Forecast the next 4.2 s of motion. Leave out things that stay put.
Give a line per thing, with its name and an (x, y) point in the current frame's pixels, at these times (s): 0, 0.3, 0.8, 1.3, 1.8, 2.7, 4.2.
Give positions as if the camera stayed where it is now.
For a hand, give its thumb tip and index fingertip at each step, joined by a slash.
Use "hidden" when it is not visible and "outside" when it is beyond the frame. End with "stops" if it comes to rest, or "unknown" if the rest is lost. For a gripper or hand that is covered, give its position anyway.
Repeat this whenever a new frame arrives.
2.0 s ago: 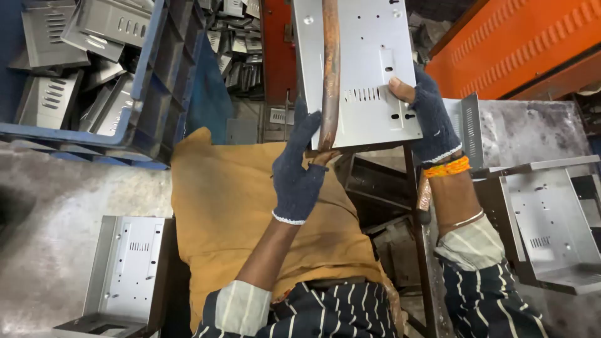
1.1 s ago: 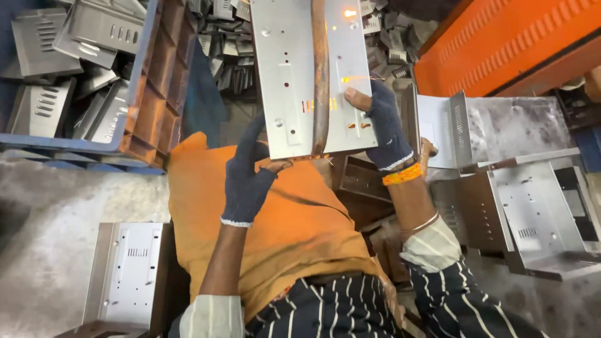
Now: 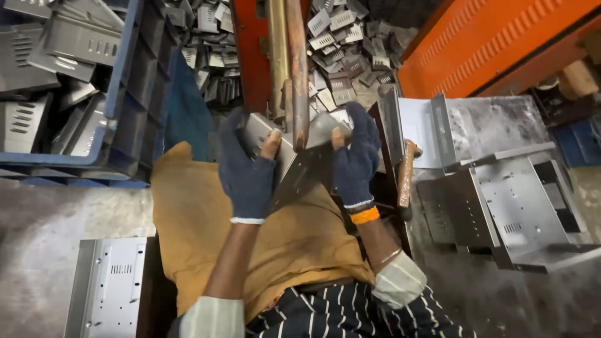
bent sheet-metal chassis: (302, 160) (309, 154) (310, 143) (311, 145) (306, 150) (304, 145) (347, 138)
ball-peen hammer: (406, 177) (406, 177) (406, 177) (416, 164) (341, 192) (396, 178) (412, 167)
left hand: (276, 132)/(239, 113) (286, 141)/(267, 103) (272, 168)/(256, 144) (281, 160)/(263, 163) (277, 156)/(265, 157) (270, 152)/(255, 152) (287, 163)/(277, 100)
right hand: (335, 128)/(352, 105) (311, 115)/(324, 135) (357, 93)/(362, 83) (413, 171)/(417, 174) (335, 198)/(337, 184) (391, 164)/(396, 143) (320, 117)/(334, 134)

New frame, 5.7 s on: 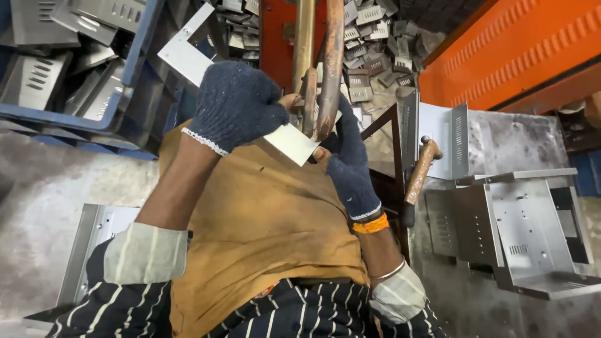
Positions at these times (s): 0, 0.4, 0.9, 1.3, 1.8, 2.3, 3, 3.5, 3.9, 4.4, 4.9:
bent sheet-metal chassis: (239, 99) (245, 98) (266, 97) (294, 179) outside (597, 236) (531, 213) stops
bent sheet-metal chassis: (99, 239) (99, 239) (99, 239) (99, 239) (99, 239) (99, 239) (83, 252) (139, 138) (227, 136) (445, 85) (354, 109)
small louvered metal panel: (99, 94) (99, 94) (99, 94) (99, 94) (99, 94) (99, 94) (99, 94) (99, 94) (121, 84) (24, 61) (236, 138)
left hand: (297, 103)/(270, 106) (299, 102)/(277, 105) (302, 94)/(291, 87) (328, 169)/(308, 172) (515, 263)/(528, 249) (336, 194)/(348, 188) (122, 244)/(106, 244) outside (127, 89)/(105, 84) (34, 78)/(34, 58) (213, 131)/(235, 122)
right hand: (313, 149)/(337, 95) (319, 153)/(333, 105) (366, 115)/(340, 89) (384, 148)/(359, 149) (576, 218)/outside (506, 180)/(537, 172) (163, 243)/(147, 231) (215, 179)/(235, 162) (276, 188)/(300, 175) (379, 141)/(381, 126) (366, 145)/(364, 126)

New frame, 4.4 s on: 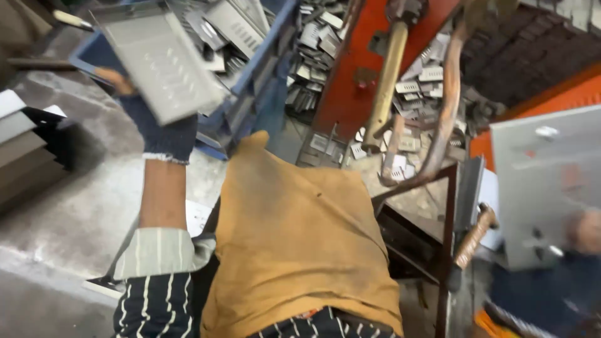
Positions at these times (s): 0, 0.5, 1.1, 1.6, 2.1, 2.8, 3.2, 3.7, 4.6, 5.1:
bent sheet-metal chassis: (549, 188) (455, 188) (459, 203) (459, 169) (461, 147) (468, 174) (463, 175) (464, 178) (427, 142) (426, 132)
small louvered metal panel: (160, 61) (298, 165) (361, 196) (362, 162) (363, 143) (378, 205) (389, 221) (393, 224) (343, 153) (340, 140)
left hand: (161, 76)/(164, 59) (281, 155)/(301, 150) (357, 166)/(371, 172) (393, 211)/(356, 147) (393, 182)/(356, 126) (349, 158)/(340, 125) (367, 183)/(379, 162) (370, 179)/(376, 154) (373, 174)/(332, 144) (372, 163)/(333, 130)
right hand: (448, 214)/(450, 197) (444, 219)/(440, 197) (424, 236)/(434, 213) (430, 203)/(430, 185) (413, 186)/(425, 166) (457, 204)/(458, 176) (462, 194)/(456, 185) (465, 198)/(469, 173) (431, 167)/(433, 148) (428, 153)/(423, 143)

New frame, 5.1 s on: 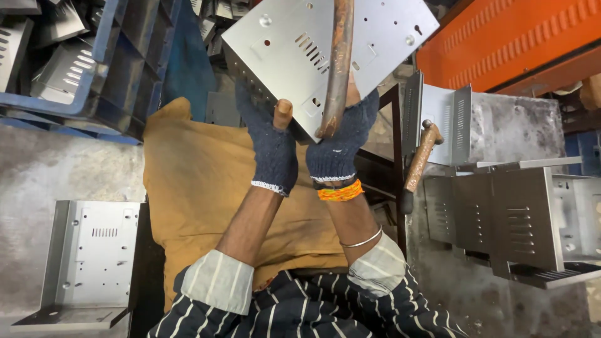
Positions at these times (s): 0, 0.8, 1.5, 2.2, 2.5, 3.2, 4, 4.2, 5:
bent sheet-metal chassis: (329, 47) (341, 68) (363, 71) (360, 58) (350, 48) (301, 61) (379, 128) (385, 126) (381, 118)
small louvered metal panel: (255, 86) (292, 137) (331, 153) hidden hidden hidden (299, 133) (300, 136) (297, 131)
left hand: (287, 103)/(242, 77) (250, 109)/(229, 84) (284, 124)/(303, 102) (343, 161)/(305, 98) (311, 147)/(281, 90) (254, 149)/(239, 108) (315, 145)/(299, 80) (317, 152)/(305, 86) (266, 107)/(295, 70)
right hand: (353, 75)/(347, 65) (375, 104)/(381, 85) (405, 105)/(400, 74) (407, 87)/(391, 64) (402, 82)/(395, 51) (352, 91)/(345, 61) (351, 119)/(363, 131) (349, 117)/(367, 134) (351, 122)/(367, 134)

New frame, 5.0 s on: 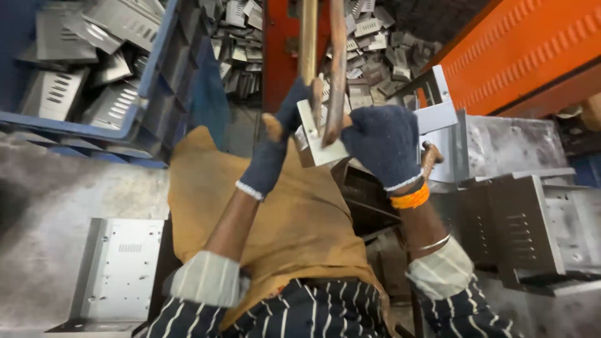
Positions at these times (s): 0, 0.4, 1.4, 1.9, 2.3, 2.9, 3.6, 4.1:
bent sheet-metal chassis: (380, 131) (304, 193) (255, 112) (268, 105) (290, 178) (571, 195) stops
small louvered metal panel: (302, 139) (308, 187) (343, 130) (345, 123) (376, 173) outside hidden hidden
left hand: (275, 118)/(299, 88) (238, 175)/(250, 179) (306, 122)/(291, 118) (316, 103)/(303, 102) (358, 168)/(341, 179) (495, 274)/(536, 267) (311, 189)/(321, 178) (162, 255)/(161, 259)
right hand: (346, 124)/(361, 134) (362, 183)/(359, 182) (328, 158)/(342, 107) (365, 119)/(364, 89) (404, 143)/(370, 146) outside (328, 178)/(333, 183) (199, 230)/(201, 223)

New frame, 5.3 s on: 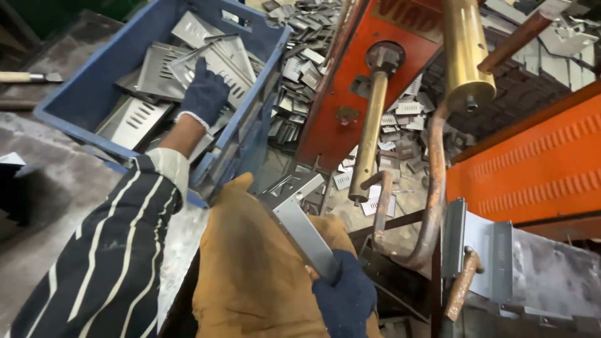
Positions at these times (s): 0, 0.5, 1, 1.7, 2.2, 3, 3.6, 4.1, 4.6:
bent sheet-metal chassis: (296, 221) (310, 209) outside (449, 262) (459, 267) (458, 205) (471, 200) (491, 259) (493, 246)
small louvered metal panel: (218, 75) (189, 98) (270, 217) (343, 247) (350, 236) (362, 194) (363, 195) (390, 284) (407, 282)
left hand: (218, 90)/(219, 89) (189, 102)/(182, 100) (279, 207)/(293, 215) (329, 226)/(349, 242) (339, 223)/(355, 222) (378, 223)/(341, 173) (382, 225)/(346, 172) (355, 231)/(348, 188) (373, 236)/(381, 219)
right hand: (309, 270)/(330, 258) (323, 269)/(344, 255) (478, 298)/(470, 267) (411, 285)/(410, 260) (411, 286)/(420, 257) (422, 227)/(417, 206) (417, 227)/(422, 205) (457, 275)/(451, 240) (472, 251)/(464, 227)

